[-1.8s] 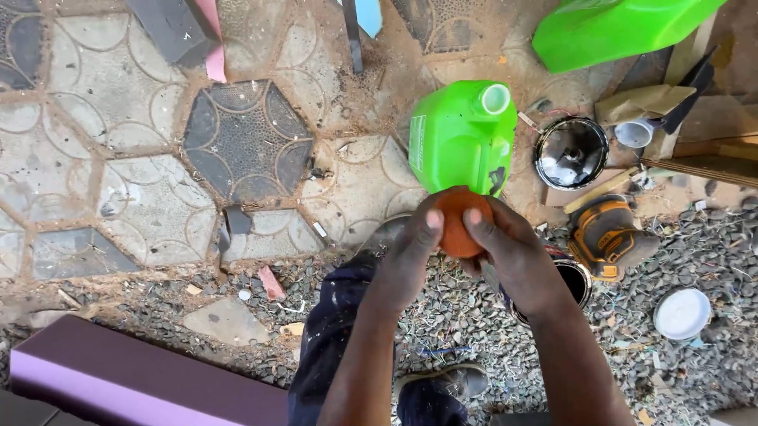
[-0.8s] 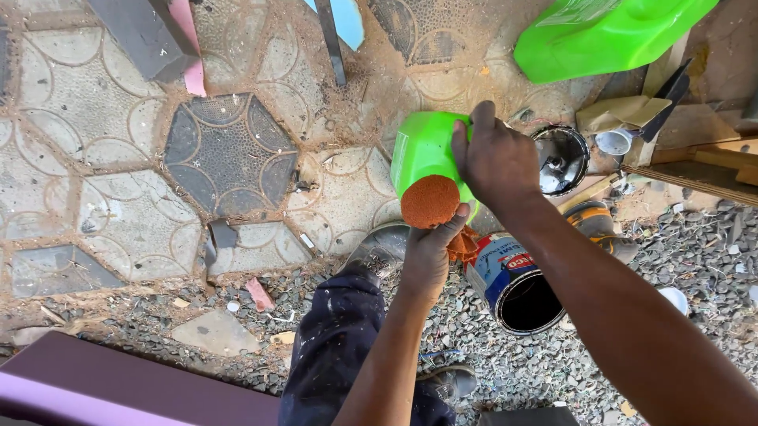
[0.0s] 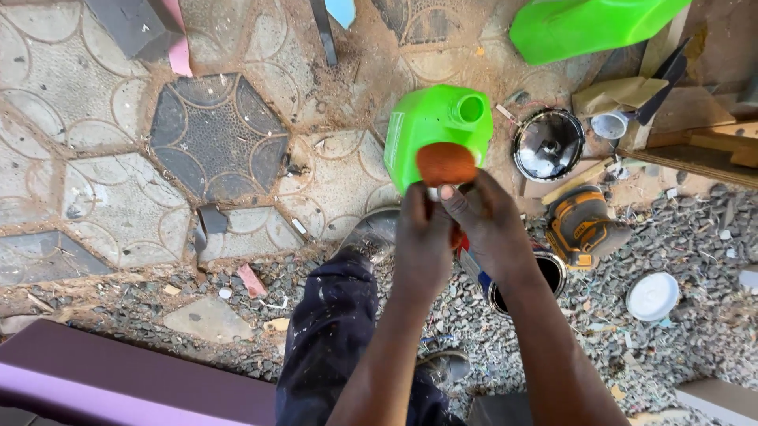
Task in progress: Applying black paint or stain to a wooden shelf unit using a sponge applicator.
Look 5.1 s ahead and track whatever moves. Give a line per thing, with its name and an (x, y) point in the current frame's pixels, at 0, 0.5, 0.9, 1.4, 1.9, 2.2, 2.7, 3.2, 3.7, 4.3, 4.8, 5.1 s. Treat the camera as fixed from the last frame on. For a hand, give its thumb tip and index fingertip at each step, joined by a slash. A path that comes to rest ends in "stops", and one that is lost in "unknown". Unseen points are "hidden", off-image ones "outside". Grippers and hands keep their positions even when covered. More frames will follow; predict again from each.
orange cloth sponge applicator: (447, 168) (479, 163) (442, 181) (452, 258) (503, 223) (481, 94) (467, 148) (475, 159) (581, 184) (558, 167) (476, 193) (535, 167)
green plastic jug: (438, 130) (438, 130) (438, 130) (438, 130) (438, 130) (424, 130) (386, 267) (343, 213) (444, 153) (409, 177) (357, 317) (406, 225)
left hand: (441, 194)/(444, 196) (447, 179)/(425, 136) (418, 155)/(418, 174) (393, 149)/(468, 163) (445, 157)/(450, 170) (467, 160)/(460, 155) (435, 160)/(430, 169) (455, 182)/(431, 191) (484, 159)/(472, 174) (495, 198)/(479, 213) (445, 216)/(429, 216) (485, 196)/(478, 208)
right hand: (441, 185)/(447, 172) (474, 182)/(497, 153) (492, 174)/(504, 141) (471, 213)/(456, 229) (521, 204)/(524, 202) (474, 105)/(488, 73) (453, 128)/(449, 122) (475, 142)/(486, 149) (623, 163)/(586, 158) (556, 159)/(574, 145) (464, 187)/(463, 183) (534, 153)/(534, 148)

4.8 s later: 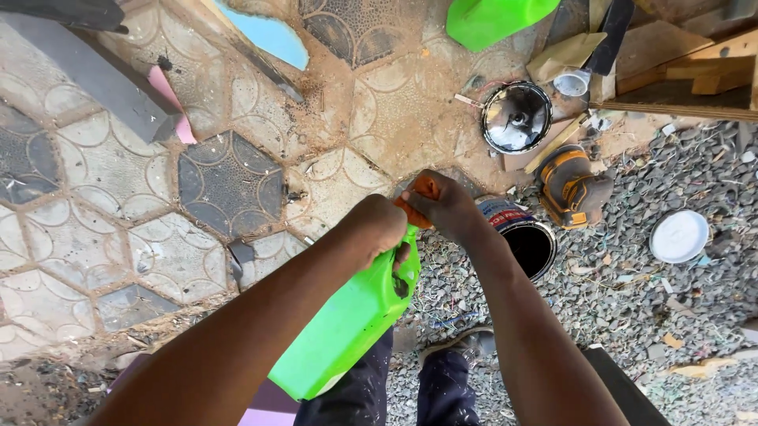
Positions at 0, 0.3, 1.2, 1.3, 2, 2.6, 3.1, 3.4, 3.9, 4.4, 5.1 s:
orange cloth sponge applicator: (417, 201) (450, 174) (491, 193) (466, 200) (366, 172) (366, 147) (381, 151) (387, 197) (395, 254) (448, 283) (477, 275)
green plastic jug: (349, 317) (373, 237) (405, 129) stops
open can of black paint: (519, 240) (519, 240) (519, 240) (519, 240) (519, 240) (519, 240) (519, 240) (519, 240) (519, 240) (519, 240) (534, 269)
small white jug cap: hidden hidden hidden hidden hidden hidden (458, 175) (455, 160) (450, 133) (444, 106) (444, 106)
left hand: (392, 226)/(388, 227) (416, 205)/(418, 214) (504, 211)/(480, 166) (495, 228)/(470, 174) (397, 188)/(366, 162) (396, 159)/(385, 159) (411, 165)/(398, 156) (417, 204)/(413, 206) (421, 255)/(418, 261) (474, 292)/(463, 285) (495, 283)/(485, 278)
right hand: (404, 199)/(405, 196) (444, 164)/(448, 158) (503, 185)/(472, 189) (487, 189)/(462, 196) (406, 85)/(409, 62) (467, 139)/(437, 126) (451, 179)/(456, 159) (455, 83)/(448, 74) (397, 95)/(423, 63) (535, 307)/(538, 301) (565, 294)/(539, 282)

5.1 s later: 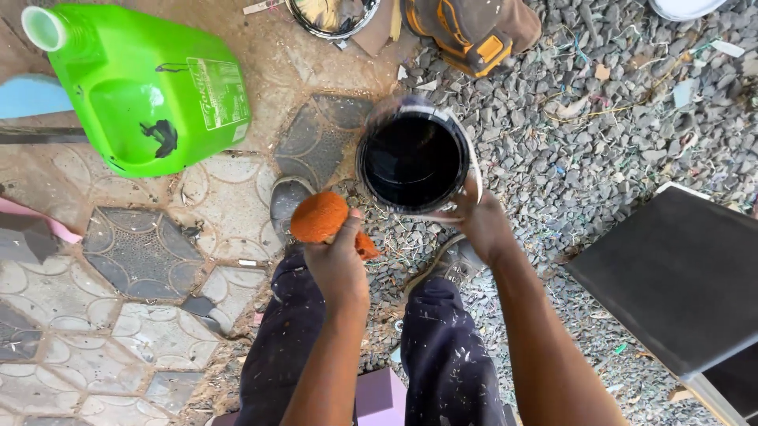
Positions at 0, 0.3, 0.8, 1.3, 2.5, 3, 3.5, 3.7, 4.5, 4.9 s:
orange cloth sponge applicator: (322, 219) (337, 215) (341, 218) (351, 220) (364, 215) (366, 211) (362, 210) (369, 212) (381, 212) (390, 213)
open can of black paint: (415, 159) (440, 193) (430, 237) (437, 238) (452, 229) (454, 239) (456, 226) (467, 233) (473, 216) (476, 232)
left hand: (355, 213)/(342, 214) (373, 229)/(358, 220) (358, 252)/(337, 259) (363, 258)/(350, 265) (385, 257)/(380, 257) (380, 255)/(377, 256) (382, 252)/(383, 242) (393, 262)/(392, 242) (395, 253)/(397, 248) (403, 257)/(405, 253)
right hand: (464, 168)/(442, 170) (472, 256)/(479, 201) (469, 308)/(466, 240) (478, 290)/(482, 243) (489, 283)/(491, 226) (485, 293)/(489, 235) (483, 283)/(491, 231) (499, 291)/(506, 231) (502, 275)/(509, 222) (500, 293)/(512, 240)

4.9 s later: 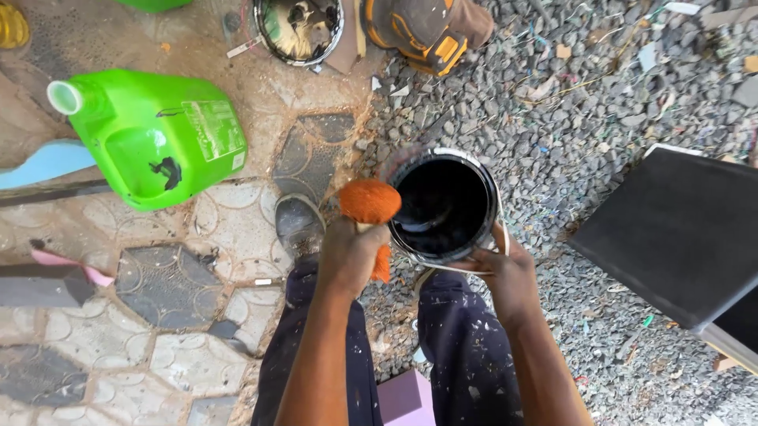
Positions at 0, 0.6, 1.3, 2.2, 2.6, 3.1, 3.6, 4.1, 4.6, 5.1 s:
orange cloth sponge applicator: (368, 204) (357, 205) (376, 209) (366, 211) (354, 203) (373, 202) (382, 204) (344, 209) (303, 209) (304, 199)
open can of black paint: (439, 205) (430, 202) (449, 198) (443, 192) (435, 171) (455, 176) (462, 182) (436, 167) (436, 153) (423, 162)
left hand: (385, 241)/(388, 238) (376, 236)/(372, 248) (391, 243)/(393, 233) (389, 241)/(384, 234) (379, 229)/(377, 214) (398, 227)/(393, 216) (408, 233)/(401, 217) (384, 223)/(381, 196) (334, 212)/(332, 175) (338, 196)/(331, 204)
right hand: (474, 258)/(482, 211) (464, 251)/(460, 212) (487, 243)/(492, 199) (481, 236)/(487, 192) (467, 229)/(469, 184) (487, 228)/(486, 180) (492, 241)/(494, 186) (470, 238)/(468, 189) (478, 229)/(477, 178) (473, 221)/(474, 179)

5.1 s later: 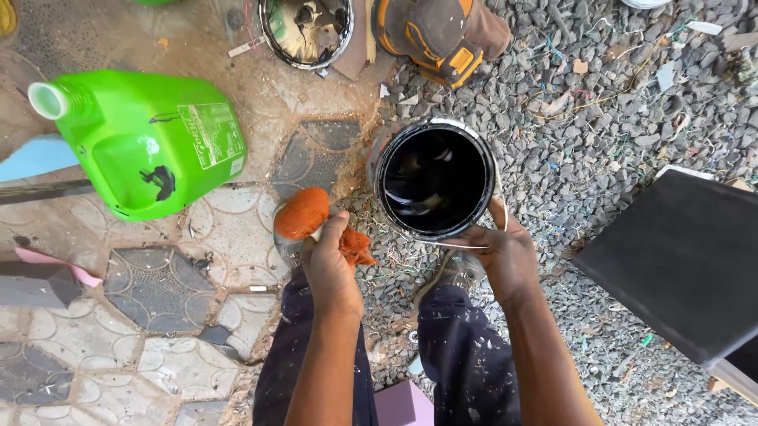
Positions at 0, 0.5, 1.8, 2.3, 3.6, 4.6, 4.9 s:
orange cloth sponge applicator: (308, 218) (348, 217) (273, 175) (368, 274) (503, 216) (485, 203) (482, 204)
green plastic jug: (144, 142) (144, 142) (234, 150) (328, 261) (502, 292) (502, 302) (504, 305)
open can of black paint: (434, 179) (436, 162) stops
small white jug cap: (47, 101) (47, 101) (47, 101) (339, 222) (413, 285) (397, 272) (398, 273)
left hand: (344, 216)/(336, 222) (364, 230)/(365, 232) (138, 224)/(171, 212) (311, 218)/(306, 236) (405, 285)/(399, 282) (387, 273)/(392, 268) (388, 273)/(392, 267)
right hand: (484, 245)/(487, 200) (400, 231)/(407, 233) (226, 189)/(241, 196) (333, 290)/(345, 289) (496, 245)/(509, 245) (485, 236)/(495, 238) (484, 236)/(494, 239)

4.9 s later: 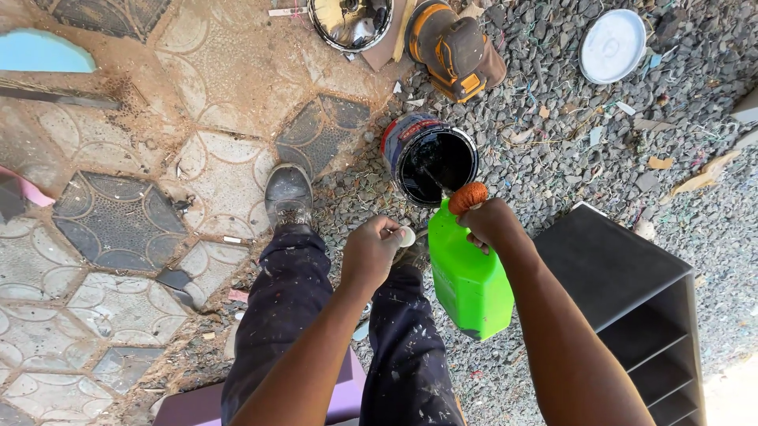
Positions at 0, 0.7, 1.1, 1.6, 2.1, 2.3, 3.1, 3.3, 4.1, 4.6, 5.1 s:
orange cloth sponge applicator: (468, 199) (468, 201) (469, 205) (419, 210) (259, 77) (237, 29) (350, 124) (357, 219) (387, 217) (357, 208) (387, 205)
green plastic jug: (469, 275) (471, 279) (466, 273) (390, 243) (245, 87) (241, 84) (256, 74) stops
open can of black paint: (431, 161) (431, 161) (431, 161) (431, 161) (431, 161) (431, 161) (431, 161) (431, 161) (435, 163) (457, 180) (456, 215)
small white jug cap: (405, 237) (402, 236) (403, 232) (371, 195) (254, 81) (201, 30) (207, 27) stops
left hand: (401, 235)/(401, 232) (398, 235)/(398, 232) (399, 231)/(398, 228) (360, 193)/(364, 182) (202, 71)/(209, 49) (177, 23)/(186, 9) (286, 125)/(283, 132) (392, 226)/(375, 219) (417, 207)/(407, 216) (384, 202)/(373, 205) (405, 228)/(400, 207)
right hand: (465, 223)/(470, 227) (466, 225)/(471, 230) (466, 228)/(472, 235) (387, 226)/(393, 230) (218, 70)/(245, 120) (163, 13)/(248, 75) (316, 144)/(341, 124) (356, 236)/(362, 222) (444, 206)/(445, 191) (460, 235)/(475, 199) (469, 276)/(475, 229)

